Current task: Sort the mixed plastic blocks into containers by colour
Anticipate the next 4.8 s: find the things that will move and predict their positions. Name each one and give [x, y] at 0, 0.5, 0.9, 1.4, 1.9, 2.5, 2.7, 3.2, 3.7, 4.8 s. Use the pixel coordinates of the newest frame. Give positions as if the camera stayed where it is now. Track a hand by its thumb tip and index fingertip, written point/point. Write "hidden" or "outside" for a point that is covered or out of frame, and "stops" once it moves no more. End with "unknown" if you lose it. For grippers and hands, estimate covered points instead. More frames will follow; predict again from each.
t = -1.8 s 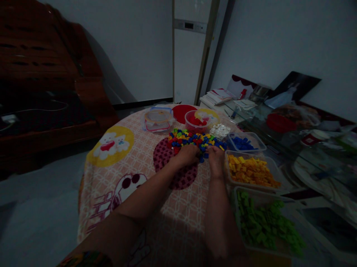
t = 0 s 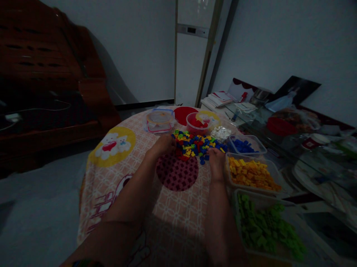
small red plastic block: [177, 150] [181, 147] [179, 148] [179, 149] [181, 150] [185, 138] [191, 126] hidden hidden hidden
small red plastic block: hidden hidden hidden hidden hidden hidden hidden [181, 153] hidden [189, 131]
left hand: [173, 149]/[175, 151] [180, 148]/[183, 149] [176, 146]/[180, 146] [178, 149]/[181, 150] [179, 151]/[180, 150] [184, 140]/[186, 139] [191, 128]/[193, 126] [183, 141]/[184, 141] unknown

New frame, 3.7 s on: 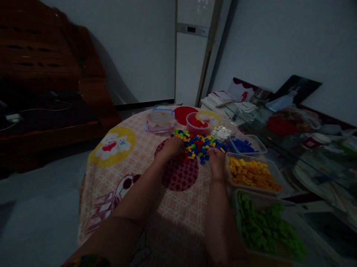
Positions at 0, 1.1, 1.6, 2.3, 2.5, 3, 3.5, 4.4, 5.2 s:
small red plastic block: hidden hidden [180, 155] [182, 154] [182, 154] [186, 141] [192, 122] hidden hidden

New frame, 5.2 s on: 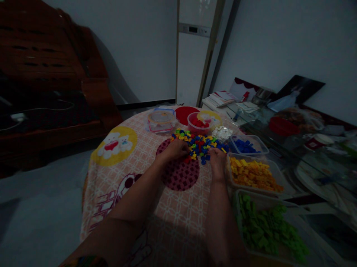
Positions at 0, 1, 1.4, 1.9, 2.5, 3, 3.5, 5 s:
small red plastic block: [186, 152] [194, 123] hidden hidden hidden hidden hidden hidden
small red plastic block: hidden hidden hidden [187, 153] [188, 150] [191, 146] [198, 147] [198, 145]
left hand: [185, 153]/[187, 153] [193, 127]/[195, 122] [189, 149]/[189, 150] [188, 155]/[188, 155] [191, 153]/[188, 153] [193, 150]/[190, 149] [199, 148]/[198, 147] [199, 145]/[197, 145]
right hand: [211, 149]/[206, 151] [211, 149]/[207, 151] [211, 149]/[207, 151] [211, 149]/[207, 150] [211, 149]/[207, 151] [211, 147]/[208, 149] [200, 149]/[197, 149] [203, 147]/[201, 149]

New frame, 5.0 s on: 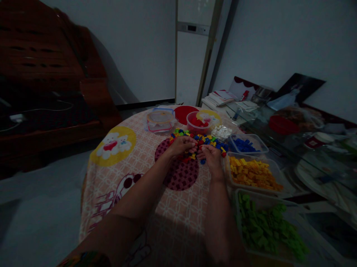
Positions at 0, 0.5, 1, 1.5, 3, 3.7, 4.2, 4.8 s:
small red plastic block: [197, 145] [195, 120] hidden hidden hidden hidden hidden hidden
small red plastic block: hidden hidden [182, 159] [183, 156] [196, 150] [197, 147] stops
left hand: [198, 145]/[196, 144] [195, 124]/[195, 120] [186, 146]/[184, 146] [180, 157]/[183, 157] [197, 151]/[195, 151] [198, 149]/[195, 149] stops

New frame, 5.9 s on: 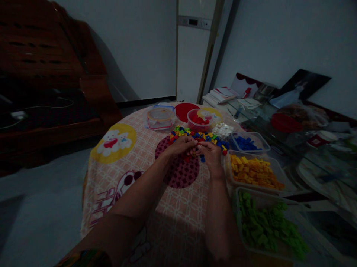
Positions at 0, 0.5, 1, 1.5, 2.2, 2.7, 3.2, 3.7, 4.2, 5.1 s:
small red plastic block: [197, 143] [198, 143] [198, 142] [198, 143] [197, 143] [198, 143] [195, 139] [195, 139] [198, 115] hidden
left hand: [200, 143]/[194, 148] [201, 140]/[195, 147] [201, 139]/[196, 148] [203, 141]/[196, 147] [202, 142]/[195, 147] [201, 142]/[195, 146] [195, 138]/[193, 141] [195, 142]/[194, 139] [198, 121]/[198, 114] [204, 144]/[204, 141]
right hand: [198, 145]/[198, 145] [198, 145]/[197, 146] [198, 145]/[197, 145] [200, 145]/[199, 144] [198, 145]/[197, 144] [199, 144]/[197, 144] [204, 143]/[203, 142] stops

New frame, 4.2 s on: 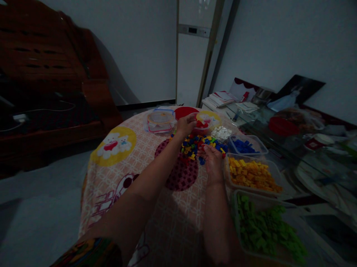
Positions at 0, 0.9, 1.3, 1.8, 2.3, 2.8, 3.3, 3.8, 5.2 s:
small red plastic block: [205, 146] [203, 144] [197, 141] [193, 130] hidden hidden hidden hidden hidden
small red plastic block: [185, 162] [185, 162] [185, 162] [185, 162] [185, 162] [185, 160] [186, 158] [194, 149] [196, 150]
left hand: [197, 124]/[197, 117] [202, 147]/[202, 144] [198, 143]/[197, 142] [193, 130]/[193, 127] [191, 137]/[192, 136] [186, 161]/[186, 159] [185, 162]/[186, 160] [192, 151]/[193, 150] [197, 152]/[193, 154]
right hand: [204, 146]/[204, 146] [204, 146]/[202, 147] [204, 145]/[203, 145] [204, 146]/[204, 147] [205, 146]/[204, 146] [205, 146]/[204, 146] [205, 145]/[204, 146] [203, 147]/[201, 147] [198, 150]/[197, 150]

